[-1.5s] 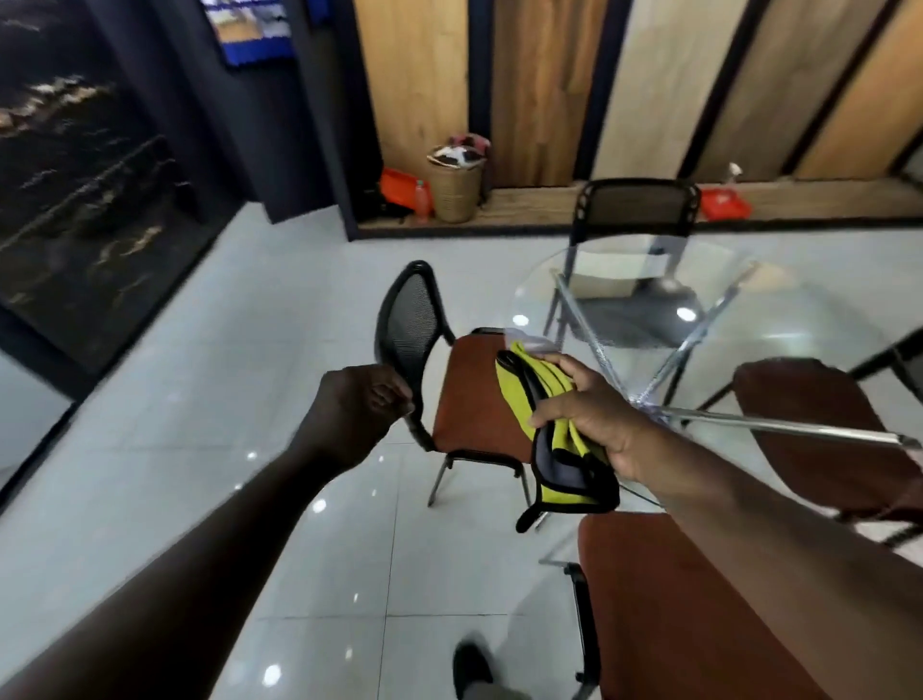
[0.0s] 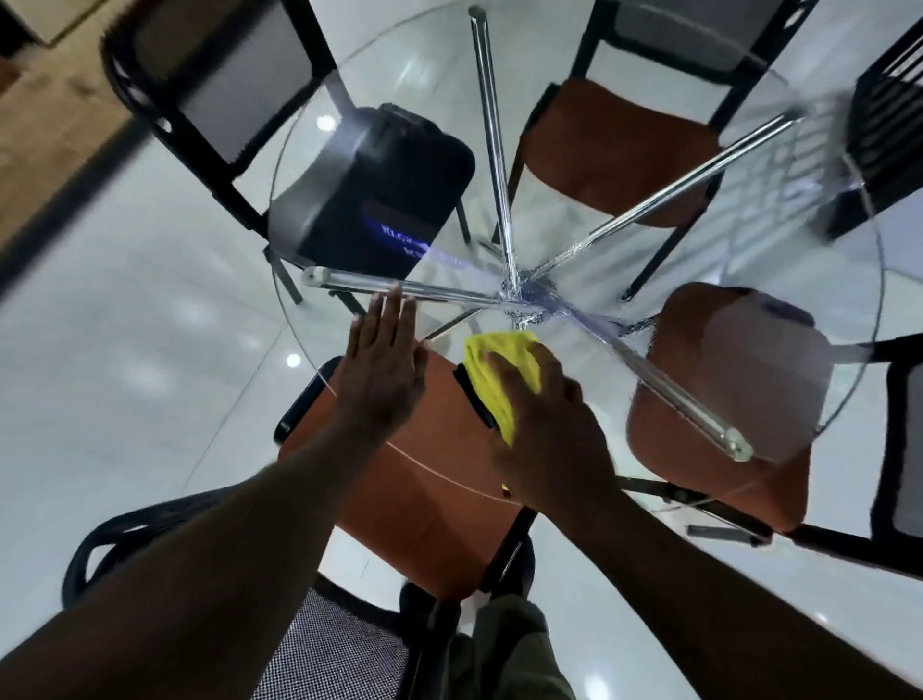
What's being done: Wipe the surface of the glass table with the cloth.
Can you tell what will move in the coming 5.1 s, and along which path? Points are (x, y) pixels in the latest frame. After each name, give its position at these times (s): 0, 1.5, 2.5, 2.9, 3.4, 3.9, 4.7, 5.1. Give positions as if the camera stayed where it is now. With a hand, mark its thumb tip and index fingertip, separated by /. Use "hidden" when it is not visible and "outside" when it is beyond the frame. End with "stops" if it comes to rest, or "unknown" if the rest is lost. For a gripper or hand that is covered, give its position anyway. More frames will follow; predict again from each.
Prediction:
yellow and grey cleaning cloth: (502, 378) (540, 385) (526, 460) (525, 352) (538, 256) (540, 284) (544, 331) (568, 352)
right hand: (496, 436)/(495, 360) (505, 419)/(498, 365) (505, 507)/(473, 474) (485, 363)/(475, 316) (508, 244)/(511, 202) (508, 288)/(486, 253) (500, 347)/(486, 300) (529, 342)/(545, 294)

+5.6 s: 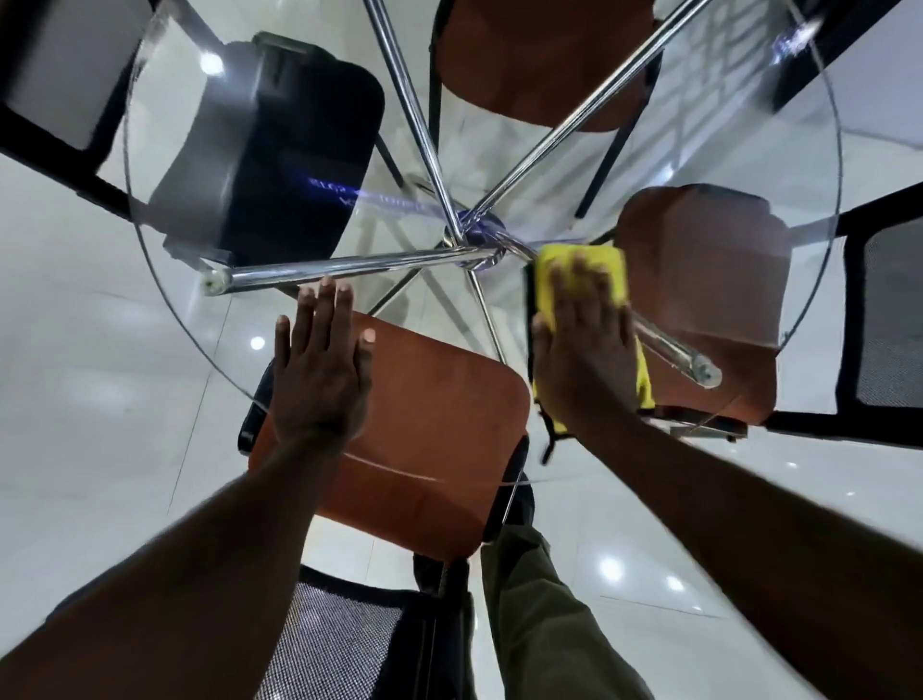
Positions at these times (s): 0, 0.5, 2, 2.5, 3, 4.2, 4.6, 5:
yellow and grey cleaning cloth: (586, 332) (553, 418) (693, 401) (736, 370) (687, 414) (824, 204) (771, 339) (814, 170)
left hand: (360, 332)/(334, 287) (411, 349)/(365, 288) (478, 365)/(469, 306) (482, 366)/(472, 307) (480, 367)/(472, 308) (639, 316)/(626, 252) (645, 314)/(626, 252) unknown
right hand: (533, 332)/(534, 278) (515, 444)/(494, 390) (703, 367)/(761, 358) (742, 334)/(743, 340) (704, 387)/(726, 394) (823, 174)/(827, 181) (784, 290)/(781, 297) (817, 123)/(814, 135)

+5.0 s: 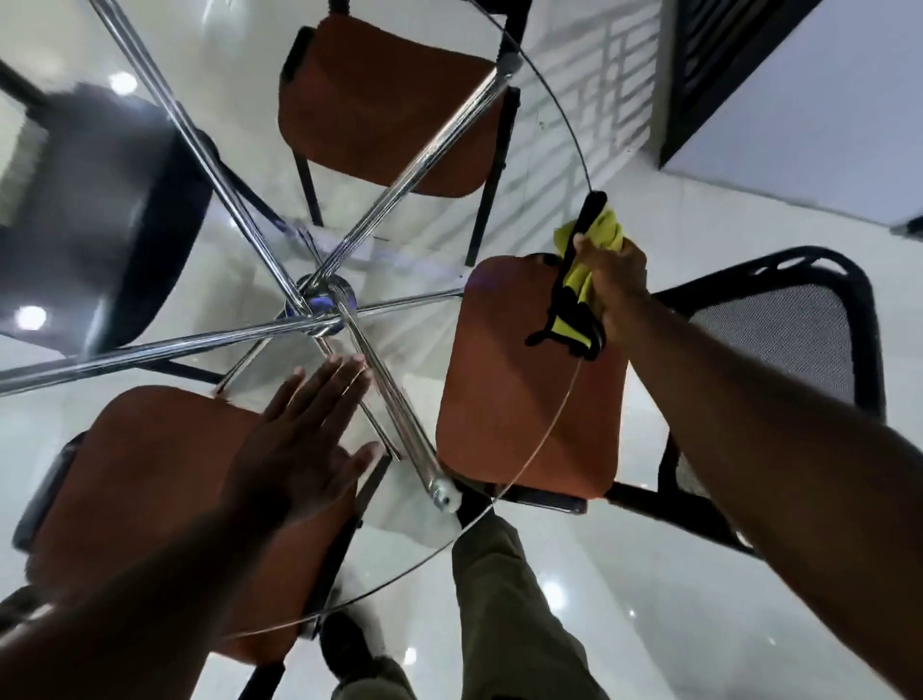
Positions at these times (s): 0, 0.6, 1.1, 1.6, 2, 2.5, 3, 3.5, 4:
yellow and grey cleaning cloth: (583, 274) (460, 299) (348, 442) (171, 559) (86, 457) (4, 345) outside (28, 143) outside
right hand: (573, 232)/(584, 238) (436, 322)/(394, 294) (342, 490)/(285, 492) (178, 606)/(108, 598) (50, 507)/(3, 457) outside outside outside outside

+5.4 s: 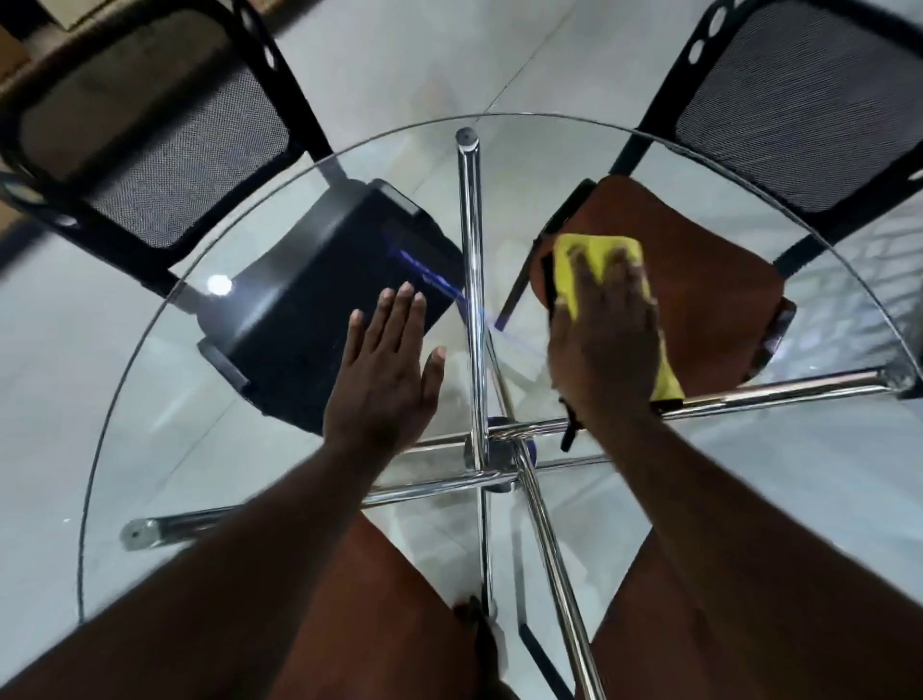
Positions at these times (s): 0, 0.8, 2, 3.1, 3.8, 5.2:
yellow and grey cleaning cloth: (609, 318) (519, 304) (864, 531) (497, 698) outside outside
left hand: (432, 351)/(409, 299) (435, 348)/(411, 296) (609, 466)/(595, 398) outside/(341, 698) outside/(597, 693) outside
right hand: (546, 294)/(562, 243) (516, 320)/(488, 269) (847, 503)/(855, 445) outside/(436, 670) outside/(756, 693) outside

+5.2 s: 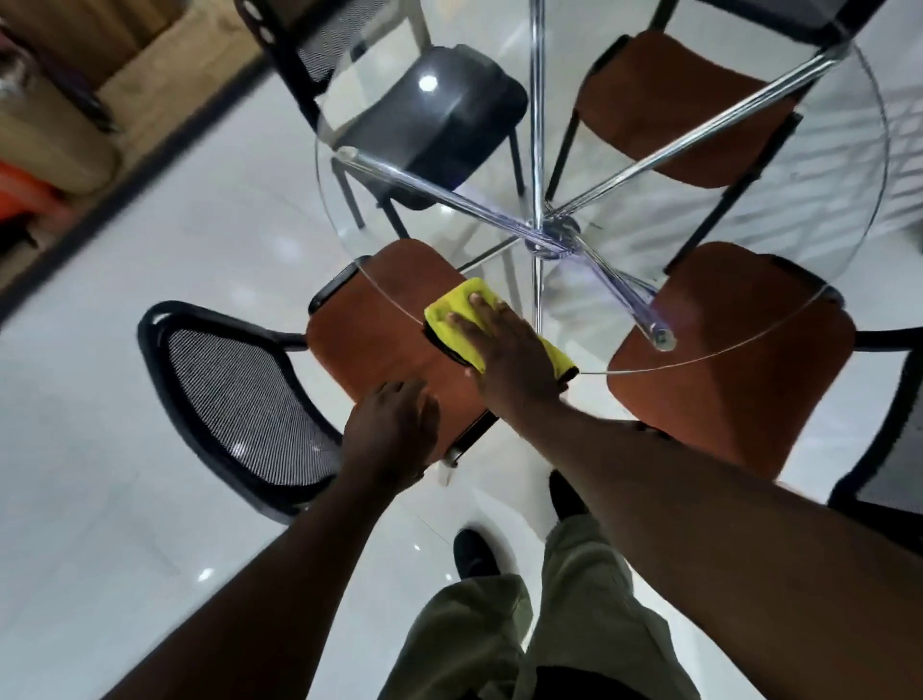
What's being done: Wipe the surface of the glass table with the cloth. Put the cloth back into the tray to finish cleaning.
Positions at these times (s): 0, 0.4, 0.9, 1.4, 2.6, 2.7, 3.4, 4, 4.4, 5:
yellow and grey cleaning cloth: (490, 335) (525, 377) outside hidden outside outside outside outside outside outside
left hand: (426, 400)/(419, 396) (398, 382)/(400, 376) (497, 7)/outside unknown
right hand: (478, 370)/(456, 323) (536, 363)/(482, 322) outside unknown

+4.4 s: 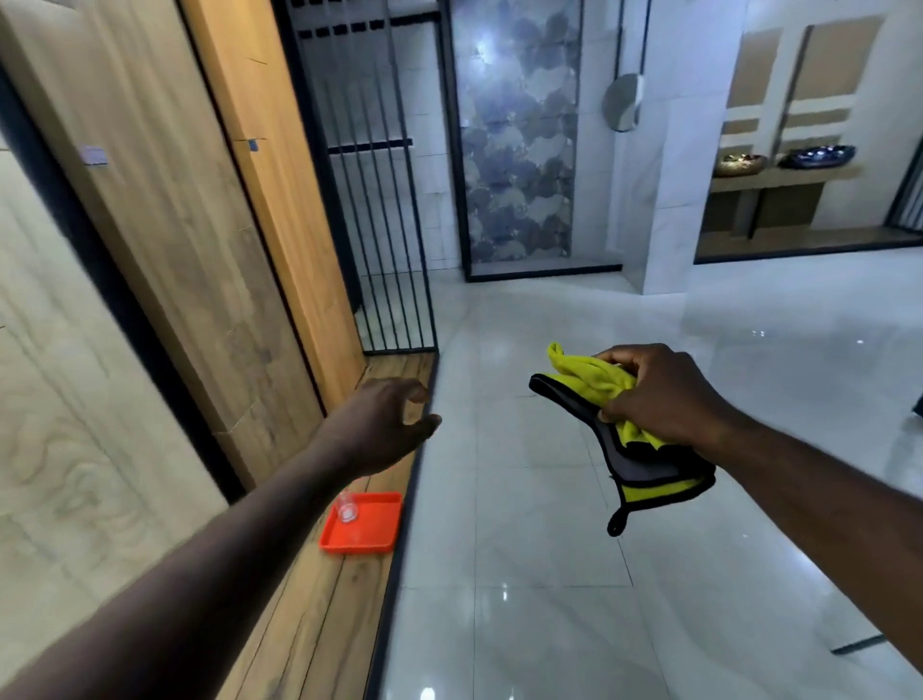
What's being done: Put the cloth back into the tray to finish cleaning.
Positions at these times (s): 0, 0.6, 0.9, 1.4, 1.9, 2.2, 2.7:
yellow and grey cleaning cloth: (623, 426) (546, 321) (469, 306) (401, 291) (369, 344) (370, 374) (357, 428)
left hand: (440, 411)/(431, 391) (435, 327)/(426, 323) (392, 320)/(385, 318) (346, 305)/(339, 308) (342, 364)/(332, 371) (353, 395)/(346, 405) (358, 428)/(355, 436)
right hand: (602, 419)/(587, 368) (531, 319)/(521, 298) (459, 308)/(451, 292) (392, 294)/(380, 281) (365, 345)/(351, 344) (367, 376)/(355, 377) (361, 423)/(344, 425)

